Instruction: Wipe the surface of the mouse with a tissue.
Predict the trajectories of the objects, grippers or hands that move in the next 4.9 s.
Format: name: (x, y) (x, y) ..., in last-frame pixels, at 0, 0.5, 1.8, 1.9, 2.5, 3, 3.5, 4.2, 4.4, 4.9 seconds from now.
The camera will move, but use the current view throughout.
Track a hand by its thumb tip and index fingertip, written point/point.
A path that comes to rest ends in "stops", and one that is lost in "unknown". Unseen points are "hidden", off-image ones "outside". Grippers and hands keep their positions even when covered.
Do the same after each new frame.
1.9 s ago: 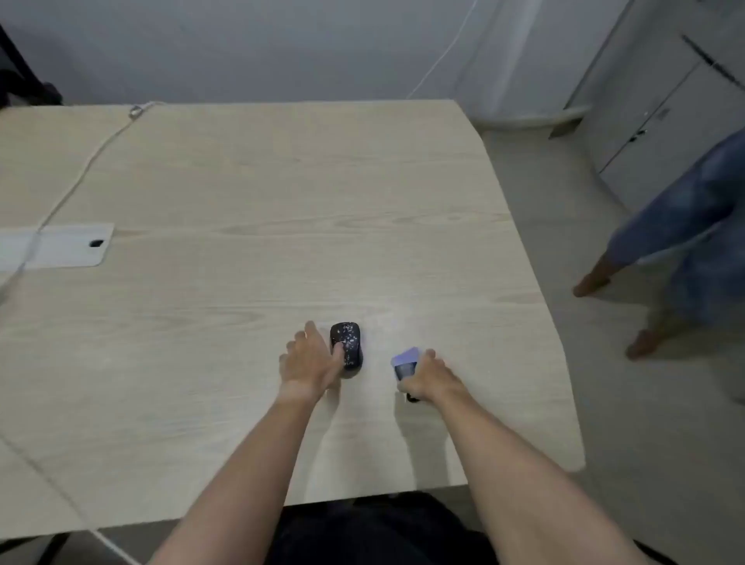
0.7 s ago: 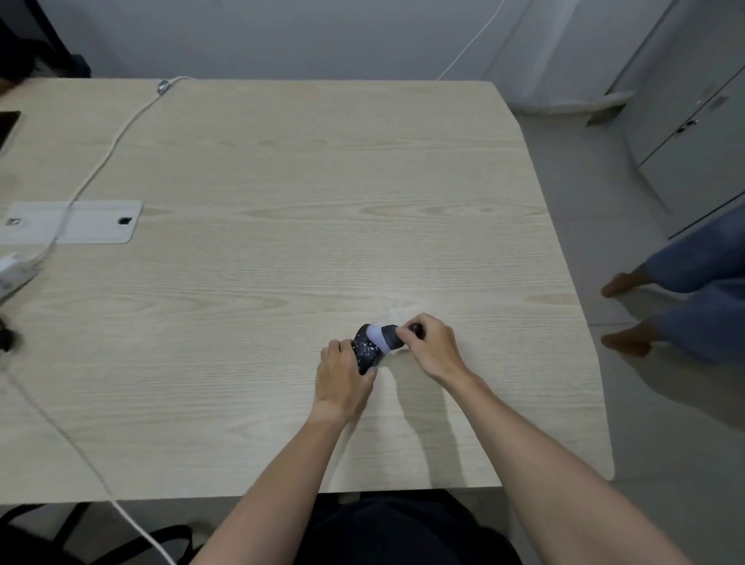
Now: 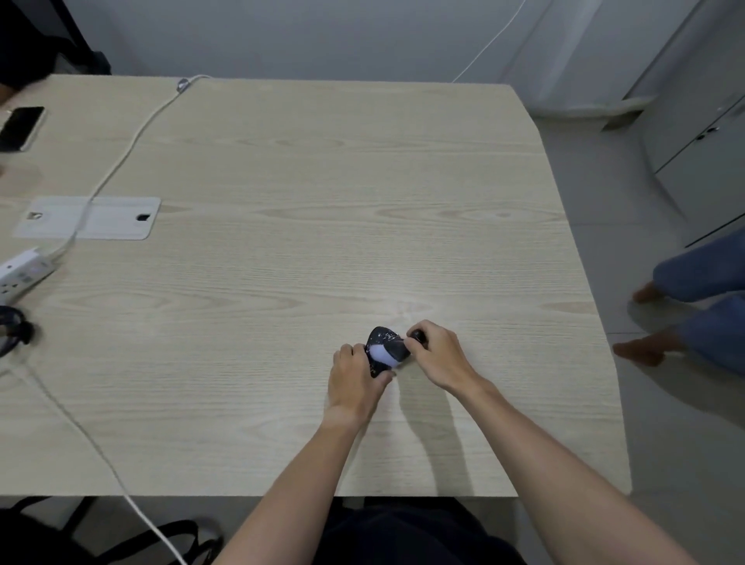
black computer mouse: (382, 352) (379, 352) (379, 339) (377, 338) (376, 340) (376, 337) stops
black-handled brush with lavender bristles: (396, 348) (400, 348) (400, 337) (413, 328) (394, 327) (389, 318) (386, 329) (376, 338) (373, 327) (372, 325)
left hand: (392, 369)/(366, 356) (391, 374)/(366, 360) (397, 360)/(362, 350) (391, 362)/(360, 352) (392, 359)/(361, 350) (392, 355)/(359, 346) (390, 351)/(364, 349) (391, 354)/(369, 350) (392, 361)/(371, 354) (393, 360)/(371, 351)
right hand: (410, 338)/(410, 340) (411, 336)/(413, 342) (411, 329)/(413, 332) (422, 325)/(425, 331) (404, 321)/(405, 326) (401, 311)/(404, 315) (398, 322)/(401, 327) (383, 328)/(396, 336) (381, 320)/(389, 329) (382, 316)/(396, 329)

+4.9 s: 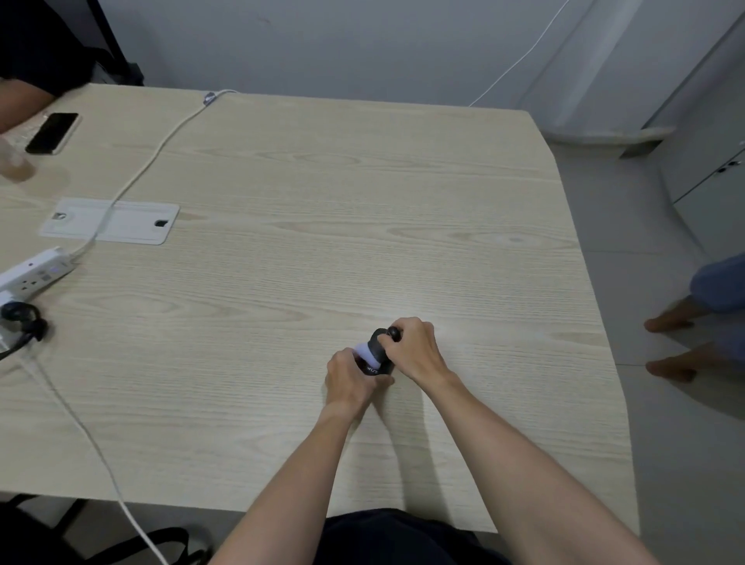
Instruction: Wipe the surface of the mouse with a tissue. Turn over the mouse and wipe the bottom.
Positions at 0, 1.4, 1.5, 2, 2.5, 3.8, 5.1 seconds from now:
black-handled brush with lavender bristles: (377, 345) (400, 334) (411, 329) (389, 324) (405, 318) (389, 342) (402, 320)
left hand: (396, 382)/(375, 371) (397, 368)/(368, 357) (397, 369)/(368, 360) (399, 370)/(370, 365) (401, 374)/(372, 369) (397, 374)/(372, 370) (399, 366)/(366, 346)
right hand: (388, 336)/(401, 350) (410, 326)/(415, 337) (420, 323)/(423, 334) (398, 314)/(406, 326) (415, 313)/(419, 321) (396, 332)/(400, 340) (410, 315)/(413, 324)

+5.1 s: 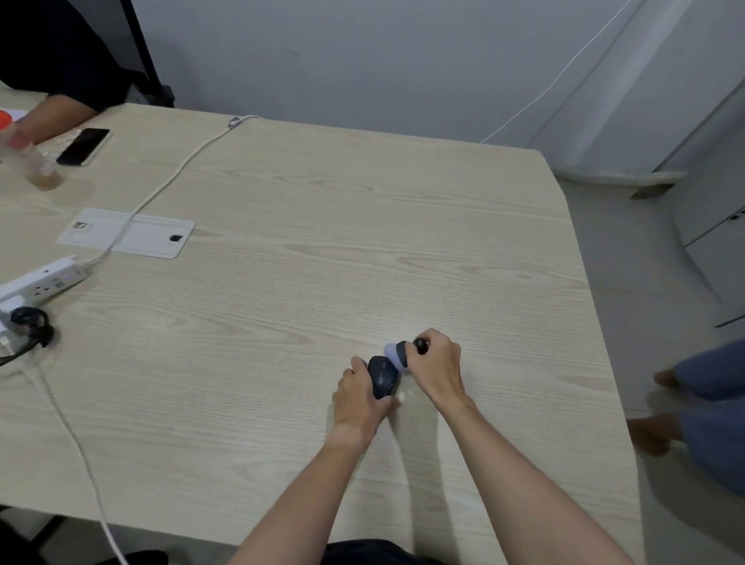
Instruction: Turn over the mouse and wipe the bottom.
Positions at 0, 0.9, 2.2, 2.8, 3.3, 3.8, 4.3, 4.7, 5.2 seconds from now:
black-handled brush with lavender bristles: (405, 352) (404, 384) (404, 397) (417, 389) (403, 393) (405, 394) (410, 382) (398, 394) (409, 386)
left hand: (400, 399)/(368, 375) (379, 416)/(379, 369) (362, 406)/(385, 364) (363, 396)/(382, 362) (368, 400)/(371, 364) (366, 399)/(369, 374) (368, 399)/(366, 376) (376, 395)/(363, 379) (368, 396)/(360, 378)
right hand: (414, 347)/(417, 357) (415, 376)/(415, 384) (415, 392)/(420, 398) (422, 386)/(431, 396) (409, 394)/(419, 401) (414, 398)/(422, 402) (414, 383)/(425, 392) (405, 399)/(415, 406) (424, 400)/(428, 402)

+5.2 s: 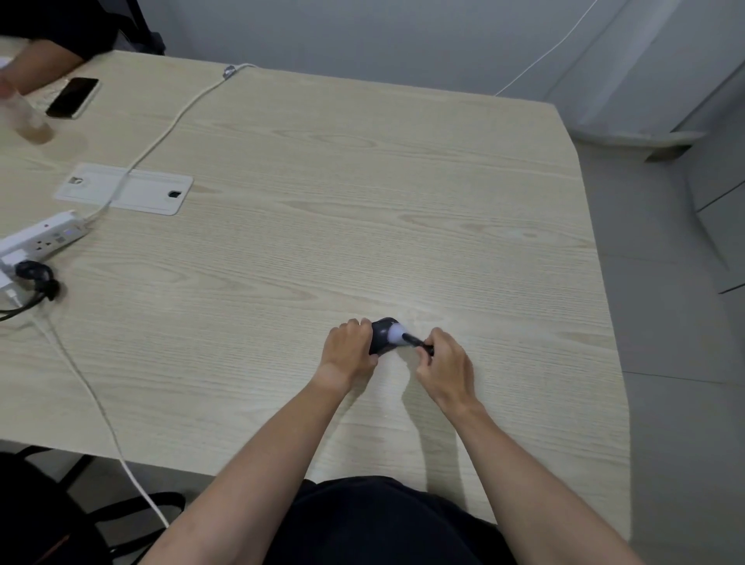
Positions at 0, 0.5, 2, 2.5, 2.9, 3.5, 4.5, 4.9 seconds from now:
black-handled brush with lavender bristles: (411, 339) (397, 347) (395, 351) (408, 345) (407, 348) (398, 359) (415, 347) (416, 347)
left hand: (370, 349)/(363, 332) (378, 352)/(364, 339) (379, 365)/(363, 347) (375, 369)/(356, 342) (360, 336)/(397, 327) (360, 338)/(382, 317) (360, 357)/(374, 327) (362, 360)/(373, 329)
right hand: (425, 353)/(430, 354) (407, 355)/(418, 357) (407, 358)/(417, 360) (419, 350)/(424, 356) (415, 349)/(420, 354) (406, 359)/(414, 366) (418, 343)/(427, 354) (418, 344)/(426, 355)

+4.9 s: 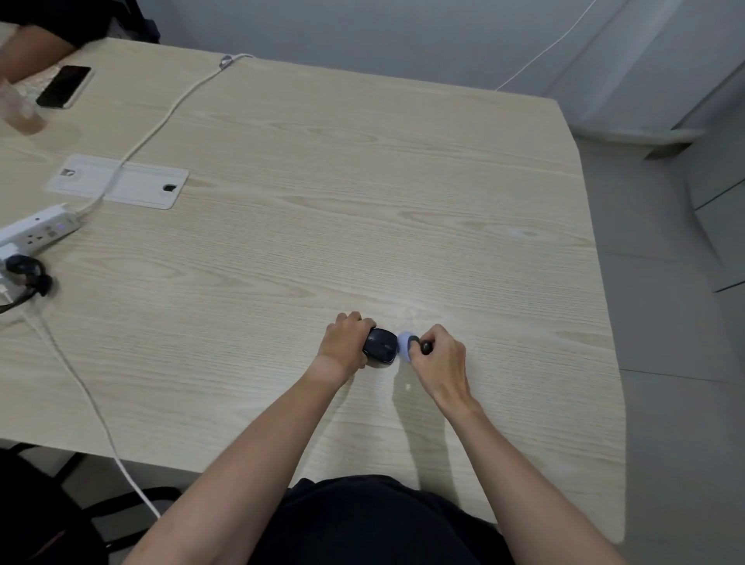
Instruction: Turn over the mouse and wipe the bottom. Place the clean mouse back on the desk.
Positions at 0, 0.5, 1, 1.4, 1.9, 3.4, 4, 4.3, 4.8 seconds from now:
black-handled brush with lavender bristles: (414, 346) (403, 360) (420, 343) (410, 343) (389, 352) (400, 346) (384, 331) (402, 331) (394, 320)
left hand: (360, 358)/(371, 328) (361, 359)/(369, 328) (363, 360)/(365, 332) (364, 359)/(364, 333) (372, 361)/(360, 336) (365, 365)/(357, 344) (372, 367)/(355, 346) stops
right hand: (416, 343)/(424, 354) (407, 353)/(414, 361) (422, 340)/(427, 349) (413, 344)/(418, 352) (396, 354)/(403, 357) (407, 344)/(412, 351) (385, 328)/(388, 335) (403, 325)/(405, 332) (394, 313)/(397, 320)

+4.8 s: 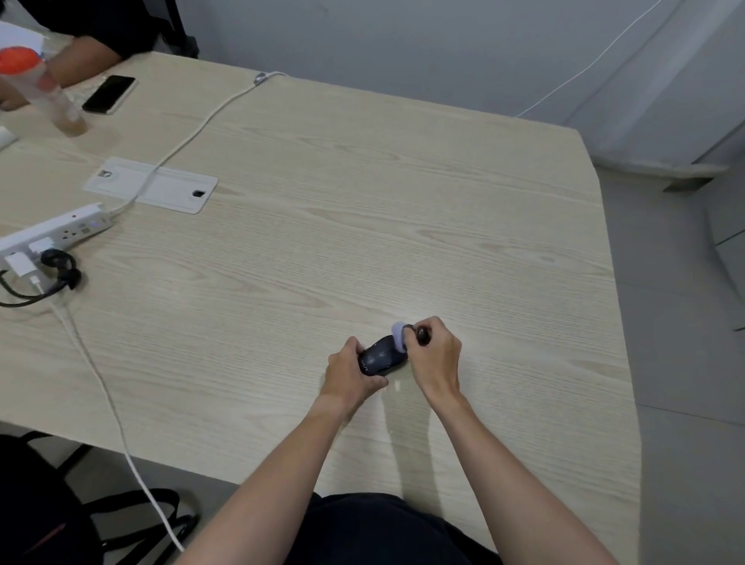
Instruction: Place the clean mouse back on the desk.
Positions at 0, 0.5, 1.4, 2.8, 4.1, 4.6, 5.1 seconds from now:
black computer mouse: (382, 355) (383, 352) (382, 352) (383, 374) (376, 364) (383, 347) (387, 349)
black-handled brush with lavender bristles: (410, 337) (405, 368) (422, 360) (405, 354) (401, 342) (411, 334) (406, 342)
left hand: (387, 383)/(366, 363) (390, 376)/(367, 363) (389, 380)/(365, 362) (358, 372)/(381, 344) (400, 378)/(361, 361) (391, 366)/(371, 341) (385, 376)/(376, 344)
right hand: (409, 330)/(413, 337) (411, 368)/(417, 374) (429, 361)/(432, 366) (413, 347)/(415, 353) (404, 335)/(406, 340) (417, 328)/(418, 335) (415, 334)/(416, 340)

